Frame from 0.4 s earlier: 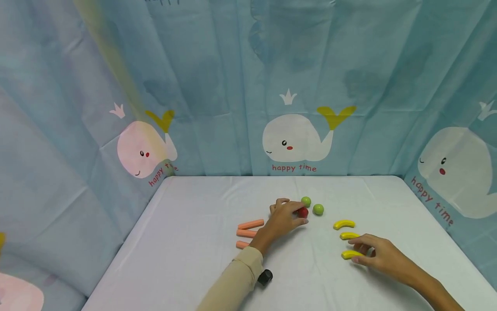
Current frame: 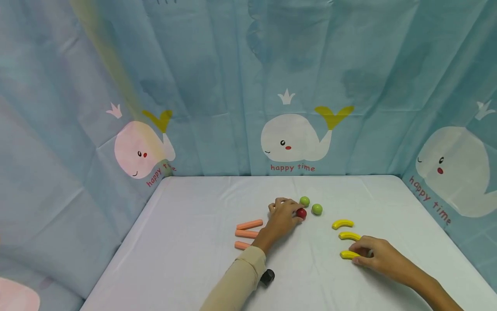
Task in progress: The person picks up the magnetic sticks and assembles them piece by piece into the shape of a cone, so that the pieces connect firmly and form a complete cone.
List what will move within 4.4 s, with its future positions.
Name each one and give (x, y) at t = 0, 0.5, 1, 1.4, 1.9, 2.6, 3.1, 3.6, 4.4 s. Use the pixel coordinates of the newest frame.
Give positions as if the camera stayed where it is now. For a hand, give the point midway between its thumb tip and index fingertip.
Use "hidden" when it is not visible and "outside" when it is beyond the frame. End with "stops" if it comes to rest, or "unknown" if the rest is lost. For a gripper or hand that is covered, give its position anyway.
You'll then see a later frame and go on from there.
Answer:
red magnetic ball: (301, 213) (303, 212) (303, 219) (304, 233) (306, 242) (308, 244) (312, 244) (314, 246) (316, 249)
curved yellow magnetic stick: (353, 255) (353, 254) (348, 248) (339, 242) (328, 243) (325, 250) (326, 261) (312, 264) (312, 259)
left hand: (300, 214) (301, 214) (303, 221) (305, 236) (304, 245) (307, 247) (308, 246) (309, 246) (312, 258)
right hand: (348, 260) (349, 260) (344, 254) (334, 248) (323, 248) (319, 254) (318, 259) (317, 264) (339, 239)

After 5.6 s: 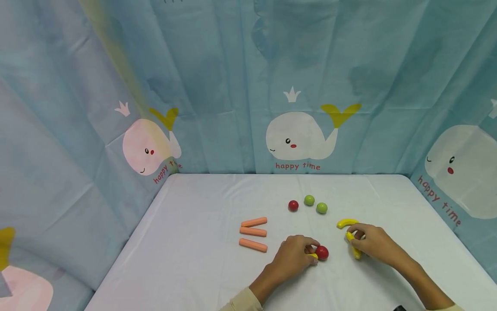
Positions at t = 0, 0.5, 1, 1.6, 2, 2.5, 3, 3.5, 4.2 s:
red magnetic ball: (322, 253) (322, 253) (322, 255) (322, 255) (323, 256) (323, 256) (324, 256) (331, 255) (333, 254)
curved yellow magnetic stick: (312, 257) (312, 257) (312, 257) (312, 257) (312, 258) (313, 259) (309, 262) (324, 271) (338, 271)
curved yellow magnetic stick: (354, 244) (345, 245) (335, 243) (333, 244) (333, 245) (332, 245) (330, 243) (324, 238) (319, 238)
left hand: (316, 257) (315, 258) (316, 259) (316, 259) (316, 259) (316, 260) (303, 264) (315, 278) (332, 281)
right hand: (347, 240) (336, 237) (329, 236) (326, 238) (326, 239) (327, 240) (325, 242) (323, 240) (316, 242)

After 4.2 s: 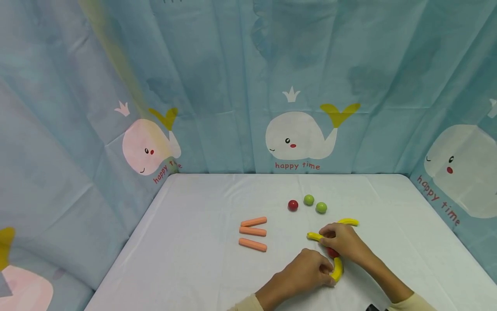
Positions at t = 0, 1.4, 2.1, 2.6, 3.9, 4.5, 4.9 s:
red magnetic ball: (332, 253) (332, 254) (332, 254) (333, 254) (333, 256) (330, 260) (328, 263)
red magnetic ball: (293, 206) (293, 205) (292, 210) (299, 225) (305, 234) (310, 233) (315, 233)
curved yellow magnetic stick: (338, 270) (338, 273) (338, 273) (337, 273) (331, 276) (324, 274) (316, 275)
curved yellow magnetic stick: (318, 238) (319, 238) (319, 238) (320, 237) (322, 239) (324, 242) (329, 247)
left hand: (331, 281) (291, 205) (291, 211) (298, 227) (304, 236) (320, 281) (313, 280)

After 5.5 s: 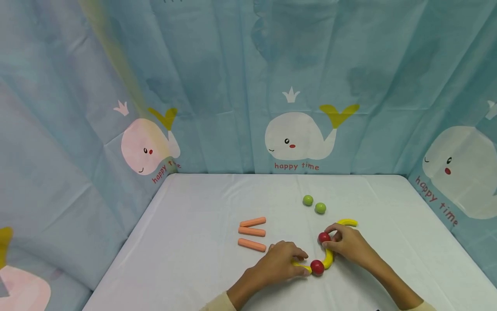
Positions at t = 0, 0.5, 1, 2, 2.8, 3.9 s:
red magnetic ball: (324, 238) (329, 245) (332, 253) stops
curved yellow magnetic stick: (302, 268) (295, 261) (288, 254) stops
curved yellow magnetic stick: (328, 258) (328, 263) stops
curved yellow magnetic stick: (347, 222) (347, 222) (347, 222) (346, 222) (343, 224) (341, 232)
left hand: (306, 271) (320, 270) (326, 277) (326, 278) (326, 277) (325, 273)
right hand: (321, 242) (326, 249) (329, 257) (341, 221) (342, 227) (337, 232)

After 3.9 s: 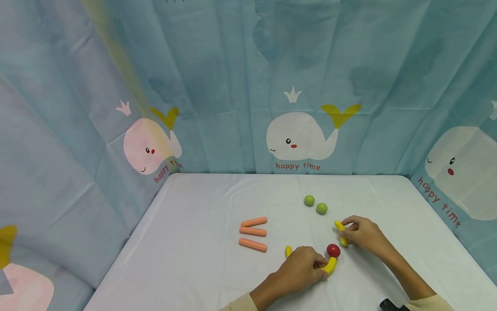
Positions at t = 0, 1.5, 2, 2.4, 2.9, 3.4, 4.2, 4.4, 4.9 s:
red magnetic ball: hidden (309, 270) (309, 270) (309, 270) (312, 268) (311, 263) (316, 263) stops
curved yellow magnetic stick: (289, 252) hidden (294, 261) (296, 259) (300, 256) (303, 250) stops
curved yellow magnetic stick: (342, 232) (335, 238) (335, 237) (333, 237) (327, 235) (325, 233) stops
left hand: (326, 273) (310, 257) (287, 254) (291, 253) (296, 251) (299, 243) (301, 244) (302, 233) (312, 211)
right hand: (338, 232) (330, 238) (329, 237) (328, 238) (324, 237) stops

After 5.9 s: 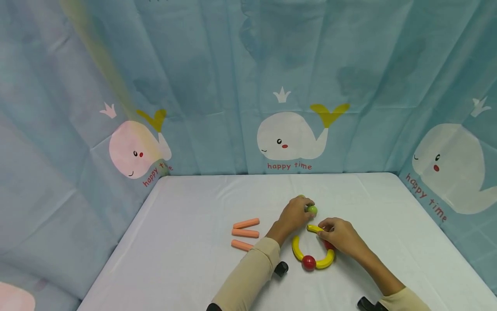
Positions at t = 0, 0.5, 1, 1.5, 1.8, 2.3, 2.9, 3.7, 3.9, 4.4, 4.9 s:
green magnetic ball: (311, 211) (307, 211) (303, 219) (304, 228) (304, 228) (303, 228) (302, 230) (302, 230) (303, 229) (304, 229) (309, 229)
left hand: (311, 212) (306, 212) (302, 221) (303, 230) (303, 230) (299, 232) (294, 249) (294, 240) (295, 240) (290, 235) (255, 221)

